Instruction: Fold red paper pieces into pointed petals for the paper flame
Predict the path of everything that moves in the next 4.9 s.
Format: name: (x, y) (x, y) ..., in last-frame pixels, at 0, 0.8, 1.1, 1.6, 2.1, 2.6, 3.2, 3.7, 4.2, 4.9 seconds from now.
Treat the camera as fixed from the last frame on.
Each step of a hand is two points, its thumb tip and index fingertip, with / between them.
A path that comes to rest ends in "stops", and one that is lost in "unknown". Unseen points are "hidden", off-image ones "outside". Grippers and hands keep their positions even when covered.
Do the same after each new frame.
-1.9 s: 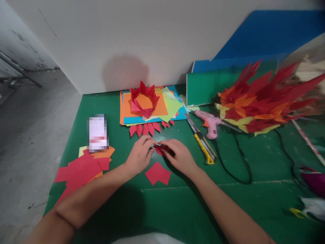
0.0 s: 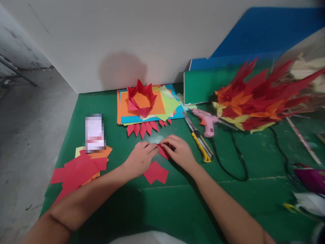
right hand: (162, 144)/(161, 146) (163, 147)/(158, 147) (164, 147)/(159, 148) (170, 146)/(160, 147) (162, 145)/(161, 146) (162, 146)/(161, 148) (162, 148)/(160, 149) (163, 148)/(161, 150) (163, 149)/(161, 150) (169, 148)/(165, 149)

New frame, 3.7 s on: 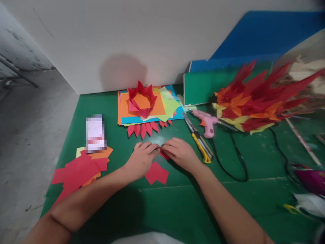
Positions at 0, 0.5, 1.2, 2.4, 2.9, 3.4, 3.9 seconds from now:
small folded red paper petal: (164, 154) (164, 154) (164, 153) (162, 145) stops

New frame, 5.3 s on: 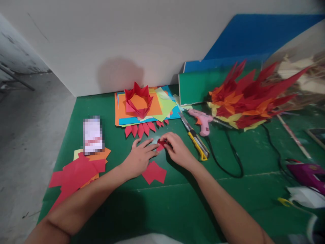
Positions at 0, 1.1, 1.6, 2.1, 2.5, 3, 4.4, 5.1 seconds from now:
small folded red paper petal: (160, 145) (159, 146) (158, 146) (161, 150) stops

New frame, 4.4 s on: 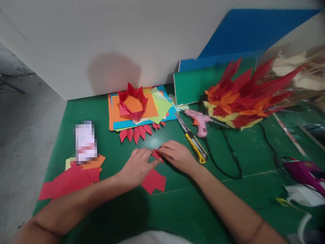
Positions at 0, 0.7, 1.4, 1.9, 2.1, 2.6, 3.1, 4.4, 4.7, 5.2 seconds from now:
left hand: (148, 162)/(161, 159) (150, 163)/(161, 159) (151, 163)/(161, 159) (151, 164)/(160, 158) (151, 165)/(161, 158) (151, 163)/(160, 158) (149, 160)/(157, 155) stops
right hand: (160, 152)/(157, 152) (161, 152)/(157, 152) (159, 152)/(157, 152) (161, 152)/(157, 152) (164, 153)/(156, 153) (162, 157)/(158, 154) (161, 160)/(158, 153) (163, 153)/(158, 151) (165, 153)/(158, 152) (160, 155)/(159, 153)

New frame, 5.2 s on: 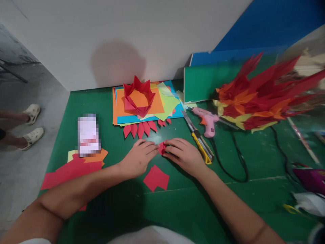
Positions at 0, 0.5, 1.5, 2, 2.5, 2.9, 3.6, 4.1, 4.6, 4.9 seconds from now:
right hand: (164, 153)/(163, 151) (165, 154)/(162, 154) (165, 150)/(164, 150) (164, 149)/(163, 147) (164, 149)/(162, 144) (164, 149)/(162, 143) (164, 150)/(161, 152) (170, 153)/(165, 154) stops

